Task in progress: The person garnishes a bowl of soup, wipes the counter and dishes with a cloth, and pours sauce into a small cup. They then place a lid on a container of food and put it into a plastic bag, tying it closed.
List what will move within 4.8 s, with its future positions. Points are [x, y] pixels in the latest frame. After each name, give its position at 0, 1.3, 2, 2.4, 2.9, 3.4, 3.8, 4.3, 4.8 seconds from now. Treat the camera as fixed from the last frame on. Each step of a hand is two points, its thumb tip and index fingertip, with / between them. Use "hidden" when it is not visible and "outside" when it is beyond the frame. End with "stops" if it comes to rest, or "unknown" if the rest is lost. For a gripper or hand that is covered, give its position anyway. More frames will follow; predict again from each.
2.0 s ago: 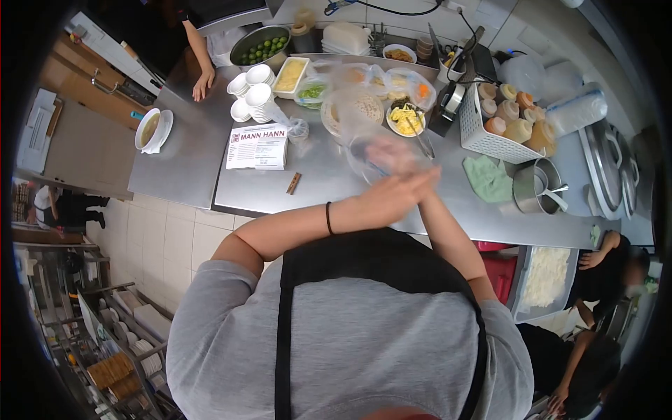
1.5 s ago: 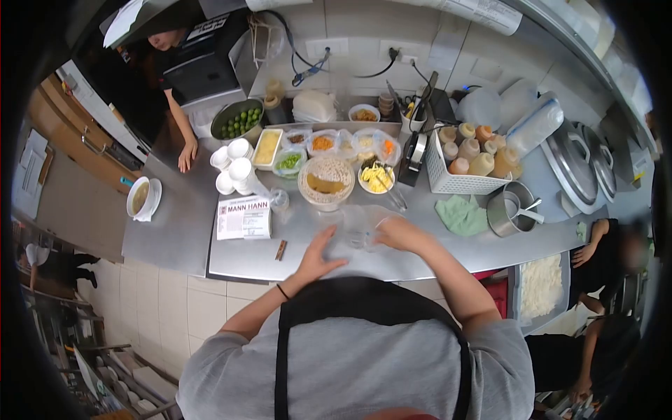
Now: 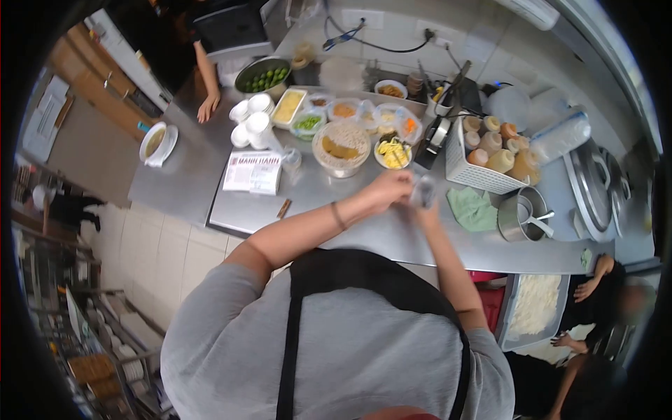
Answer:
small clear plastic bag: [422, 191] [339, 170] [308, 148] [192, 117] [201, 132] hidden hidden hidden hidden
small lidded cup of dark sauce: [423, 193] hidden hidden [205, 125] [211, 139] hidden hidden hidden hidden
large clear plastic bag: hidden hidden hidden hidden hidden hidden hidden [531, 95] [443, 129]
left hand: [414, 187]/[412, 189] [329, 158]/[331, 150] [290, 165]/[296, 167] [204, 126]/[202, 127] [188, 138]/[180, 140] [163, 144]/[157, 145] [172, 124]/[166, 122] [404, 194]/[418, 150] [405, 144]/[415, 126]
right hand: [412, 188]/[411, 185] [341, 171]/[340, 160] [338, 107]/[339, 104] [414, 135]/[418, 128] [550, 100]/[552, 100] [565, 99]/[568, 102] [602, 71]/[601, 64] [566, 121]/[557, 111] [462, 152]/[492, 106]

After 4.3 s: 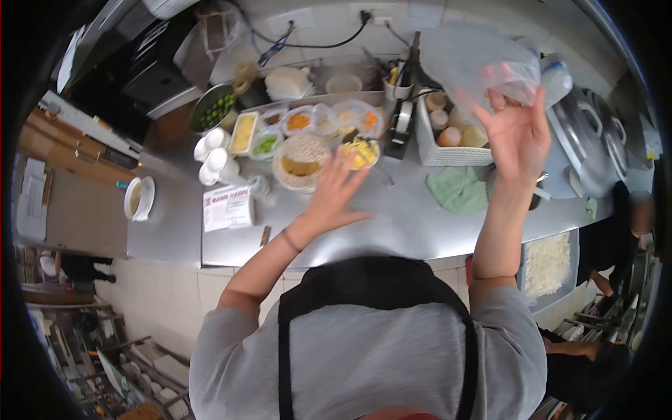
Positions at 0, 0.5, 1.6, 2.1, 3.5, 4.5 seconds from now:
large clear plastic bag: [485, 65] [372, 147] [288, 185] [274, 205] [309, 245] [277, 199]
round lidded plastic container of soup: [301, 163] [301, 163] [301, 163] [301, 163] [304, 161] [309, 191]
left hand: [367, 207]/[367, 160] [344, 166]/[349, 143] [277, 176]/[274, 160] [233, 186]/[230, 169] [283, 249]/[287, 233] [298, 210]/[284, 183]
right hand: [539, 89]/[525, 79] [387, 186]/[423, 108] [290, 199]/[285, 191] [315, 229]/[316, 223] [314, 175]/[313, 152] [328, 207]/[319, 179]

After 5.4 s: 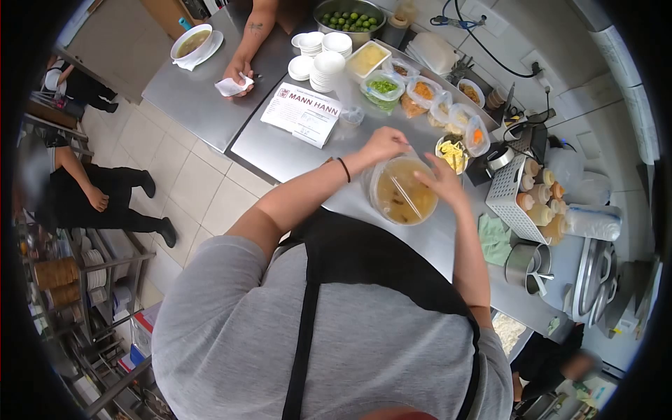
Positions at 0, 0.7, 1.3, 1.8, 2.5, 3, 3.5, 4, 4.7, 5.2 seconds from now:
large clear plastic bag: [401, 187] [422, 192] [403, 191] [405, 198] [405, 195] [408, 189] [410, 190] [409, 193] [408, 165] [406, 171]
round lidded plastic container of soup: [403, 191] [404, 193] [403, 191] [403, 191] [403, 191] [403, 191] [403, 191] [403, 191] [400, 162] [397, 164]
left hand: [405, 150]/[406, 148] [385, 176]/[374, 171] [395, 223]/[412, 171] [426, 190]/[430, 190] [414, 199]/[422, 177] [415, 192]/[424, 187] [417, 191]/[427, 186] [426, 187]/[427, 189] [418, 168]/[415, 163] [423, 167]/[421, 165]
right hand: [425, 176]/[424, 155] [471, 199]/[481, 205] [413, 195]/[403, 175] [402, 210]/[425, 186] [421, 205]/[439, 207] [440, 200]/[444, 197] [432, 197]/[432, 189] [429, 201]/[436, 183] [419, 223]/[419, 223] [426, 181]/[417, 180]

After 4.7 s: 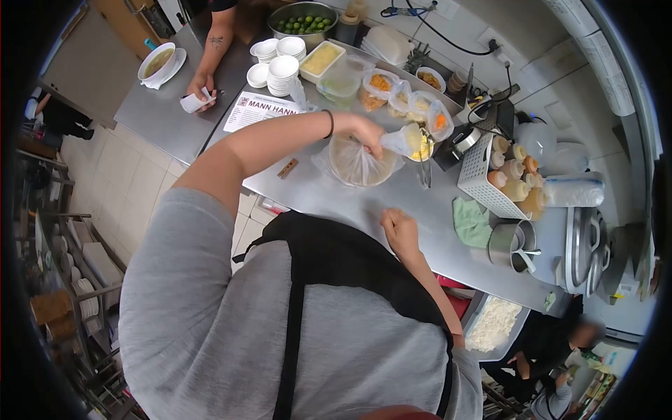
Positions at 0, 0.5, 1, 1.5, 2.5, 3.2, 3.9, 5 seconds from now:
large clear plastic bag: [368, 155] [365, 161] [363, 162] [364, 166] [355, 165] [352, 160] [351, 160] [359, 159]
left hand: [379, 157]/[375, 153] [381, 155]/[380, 154] [381, 170]/[370, 168] [363, 174]/[364, 167] [353, 167]/[358, 161] [355, 147]/[354, 143] [352, 138]/[352, 133] [357, 142]/[362, 131]
right hand: [385, 212]/[385, 212] [385, 168]/[378, 169] [393, 172]/[399, 171] [349, 174]/[341, 187] [347, 150]/[346, 144] [362, 145]/[362, 144] [360, 143]/[364, 139] [365, 147]/[366, 144]

